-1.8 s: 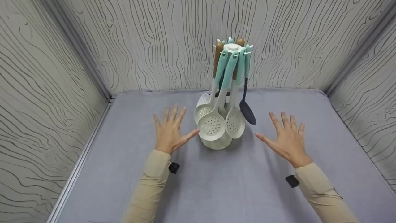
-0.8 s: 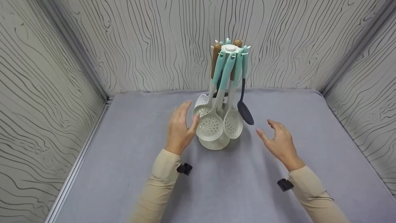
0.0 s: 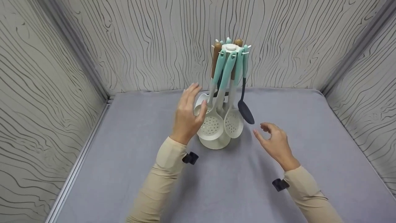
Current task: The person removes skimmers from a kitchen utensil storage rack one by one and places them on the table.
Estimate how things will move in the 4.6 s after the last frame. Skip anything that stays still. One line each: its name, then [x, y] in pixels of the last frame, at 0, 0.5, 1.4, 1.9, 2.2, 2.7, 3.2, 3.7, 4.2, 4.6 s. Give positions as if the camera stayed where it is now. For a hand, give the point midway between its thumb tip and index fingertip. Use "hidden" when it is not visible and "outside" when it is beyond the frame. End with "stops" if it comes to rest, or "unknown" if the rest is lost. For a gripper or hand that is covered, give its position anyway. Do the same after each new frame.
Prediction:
left hand: [208, 100] [221, 88] [242, 66] [244, 61] [245, 60] [241, 59] [239, 60] [236, 60] stops
right hand: [261, 134] [261, 134] [258, 132] [255, 131] [254, 132] [254, 130] [252, 126] [249, 123] [248, 116] [247, 113]

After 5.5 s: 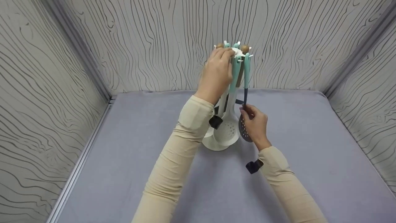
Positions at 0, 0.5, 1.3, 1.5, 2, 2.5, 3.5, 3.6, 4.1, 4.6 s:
dark skimmer with teal handle: [246, 97] [247, 97] [251, 98] [252, 99] [254, 104] [255, 110] [253, 117] [253, 117] [253, 122] [251, 127]
right hand: [246, 113] [247, 113] [250, 113] [251, 115] [253, 119] [255, 124] [255, 130] [254, 131] [254, 135] [253, 138]

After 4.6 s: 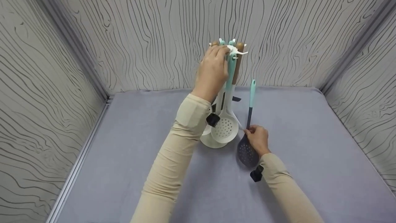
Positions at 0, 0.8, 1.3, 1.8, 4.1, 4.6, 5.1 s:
dark skimmer with teal handle: [249, 123] [241, 131] [238, 135] [231, 145] [220, 148] stops
right hand: [251, 135] [246, 142] [242, 144] [236, 142] [227, 139] [228, 141] [231, 146]

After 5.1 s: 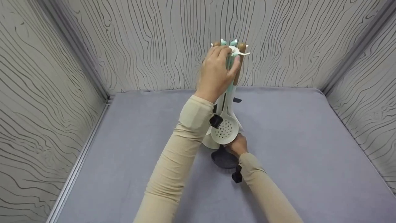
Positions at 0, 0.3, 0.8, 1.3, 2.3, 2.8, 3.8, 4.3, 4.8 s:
right hand: [232, 147] [235, 148] [243, 148] [249, 148] [250, 139] [249, 134] [240, 127] [240, 124] [237, 121]

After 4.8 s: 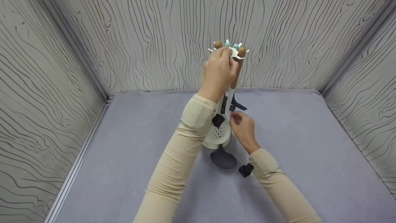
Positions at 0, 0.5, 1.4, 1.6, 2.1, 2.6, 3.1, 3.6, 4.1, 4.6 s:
white skimmer with wooden handle: [231, 93] [232, 93] [232, 93] [231, 93] [232, 94] [234, 94] [234, 95] [239, 95] [240, 97] [241, 101]
right hand: [236, 121] [234, 117] [233, 111] [232, 110] [234, 112] [235, 114] [236, 113] [239, 113] [239, 114] [241, 118]

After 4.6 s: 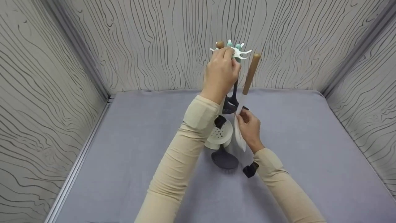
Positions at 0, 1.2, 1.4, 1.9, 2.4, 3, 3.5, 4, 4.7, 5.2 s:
white skimmer with wooden handle: [243, 102] [247, 108] [247, 109] [248, 111] [249, 114] [252, 119] [253, 121] [254, 124] [250, 131] [248, 133]
right hand: [242, 118] [248, 123] [248, 123] [250, 125] [251, 127] [255, 131] [256, 133] [258, 135] [255, 142] [253, 144]

